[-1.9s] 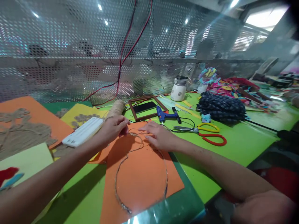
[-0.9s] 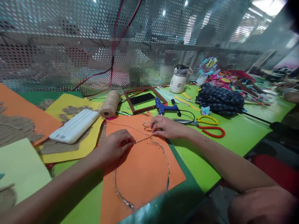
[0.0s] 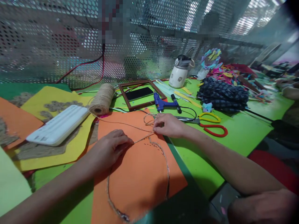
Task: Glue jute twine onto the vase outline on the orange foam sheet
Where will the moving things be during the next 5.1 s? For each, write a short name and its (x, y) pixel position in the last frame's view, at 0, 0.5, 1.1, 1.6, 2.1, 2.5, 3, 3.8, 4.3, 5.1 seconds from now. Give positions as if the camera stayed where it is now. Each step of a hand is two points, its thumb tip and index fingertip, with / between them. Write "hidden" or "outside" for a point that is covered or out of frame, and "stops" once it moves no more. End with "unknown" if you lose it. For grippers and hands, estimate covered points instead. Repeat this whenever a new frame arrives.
jute twine strand: (143, 138) (145, 135) (142, 140) (143, 139) (143, 139) (142, 140) (136, 143) stops
left hand: (131, 143)/(133, 145) (131, 144)/(132, 146) (129, 145)/(131, 145) (129, 145)/(134, 143) (129, 145)/(136, 145) (129, 144)/(134, 144) (118, 146)/(124, 148) stops
right hand: (156, 128)/(155, 132) (162, 113)/(157, 116) (153, 133)/(155, 136) (153, 135)/(155, 138) (153, 138)/(157, 140) (153, 136)/(155, 138) (154, 140)/(153, 143) (156, 139)/(154, 142) (153, 138)/(151, 141) (154, 135)/(154, 139)

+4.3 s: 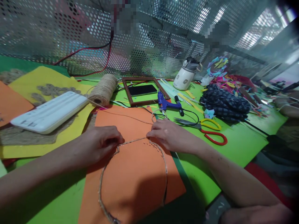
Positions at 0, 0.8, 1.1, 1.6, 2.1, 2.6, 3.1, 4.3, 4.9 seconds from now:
right hand: (154, 138)/(151, 140) (156, 135)/(154, 139) (155, 139)/(155, 141) (155, 140)/(156, 142) (154, 139)/(156, 143) (155, 137)/(156, 141) (154, 143)/(157, 146) (152, 144)/(153, 145) (161, 135)/(155, 141)

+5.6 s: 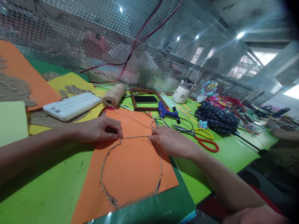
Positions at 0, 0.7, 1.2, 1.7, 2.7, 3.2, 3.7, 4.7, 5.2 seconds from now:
jute twine strand: (136, 137) (137, 137) (138, 137) (138, 137) (137, 137) (146, 135) (152, 140) (146, 129) (136, 127)
scissors with red and yellow handles: (197, 136) (197, 136) (197, 136) (197, 136) (197, 136) (197, 136) (197, 133) (202, 157) (184, 157)
left hand: (118, 138)/(120, 140) (117, 138)/(118, 135) (118, 136)/(117, 133) (119, 135)/(119, 133) (115, 134)/(121, 134) (156, 124)/(165, 126) (168, 136)/(164, 133) (149, 110)/(145, 108) (123, 115)/(128, 112)
right hand: (154, 141)/(156, 145) (158, 121)/(160, 123) (156, 126)/(153, 128) (159, 136)/(155, 139) (154, 136)/(154, 139) (172, 110)/(172, 112) (206, 143)/(202, 138) (207, 163)/(196, 152) (184, 162)/(182, 152)

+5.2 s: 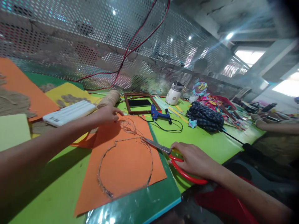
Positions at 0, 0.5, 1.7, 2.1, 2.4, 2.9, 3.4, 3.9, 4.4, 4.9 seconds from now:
jute twine strand: (131, 131) (129, 135) (129, 139) (130, 138) stops
scissors with red and yellow handles: (173, 154) (164, 155) (166, 156) (162, 155) (159, 154) (155, 160) stops
left hand: (118, 120)/(122, 117) (127, 118)/(130, 119) (132, 129)/(134, 131) unknown
right hand: (172, 159)/(172, 150) (171, 161)/(167, 153) (168, 162)/(168, 153) (167, 162)/(166, 156) (166, 165)/(165, 159) (162, 175)/(160, 168) (159, 175)/(159, 169) (157, 180)/(159, 170) (156, 177)/(159, 167) (159, 175)/(160, 165)

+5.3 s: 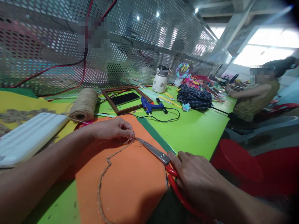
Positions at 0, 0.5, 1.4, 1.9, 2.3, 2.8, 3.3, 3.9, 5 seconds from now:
jute twine strand: (131, 142) (132, 142) (130, 132) (111, 128) (106, 144) (106, 146) (106, 146) (107, 141) (107, 142)
scissors with red and yellow handles: (170, 165) (169, 165) (180, 144) (169, 130) (177, 130) stops
left hand: (138, 138)/(130, 143) (137, 138)/(130, 143) (133, 130)/(126, 134) (115, 132)/(108, 136) (108, 148)/(104, 153) (106, 143)/(102, 154) (104, 140)/(102, 149) stops
right hand: (175, 177)/(171, 163) (174, 173)/(173, 170) (185, 149)/(177, 138) (171, 135)/(165, 127) (147, 138)/(146, 138) (144, 137)/(144, 140) (145, 137)/(141, 141) (146, 137)/(139, 142) (144, 140)/(142, 144)

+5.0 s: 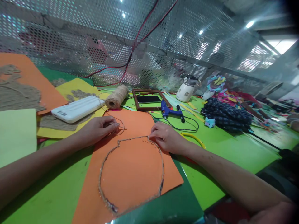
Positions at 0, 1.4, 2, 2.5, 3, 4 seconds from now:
jute twine strand: (122, 127) (121, 126) (122, 127) (133, 136) (140, 145) (129, 108)
left hand: (121, 126)/(117, 131) (119, 125)/(113, 131) (121, 125)/(117, 128) (130, 130)/(127, 132) (136, 145)/(130, 148) (122, 107)/(134, 98)
right hand: (152, 137)/(149, 141) (154, 139)/(150, 142) (157, 132)/(157, 133) (151, 134)/(148, 129) (144, 148)/(143, 150) (237, 76)/(224, 80)

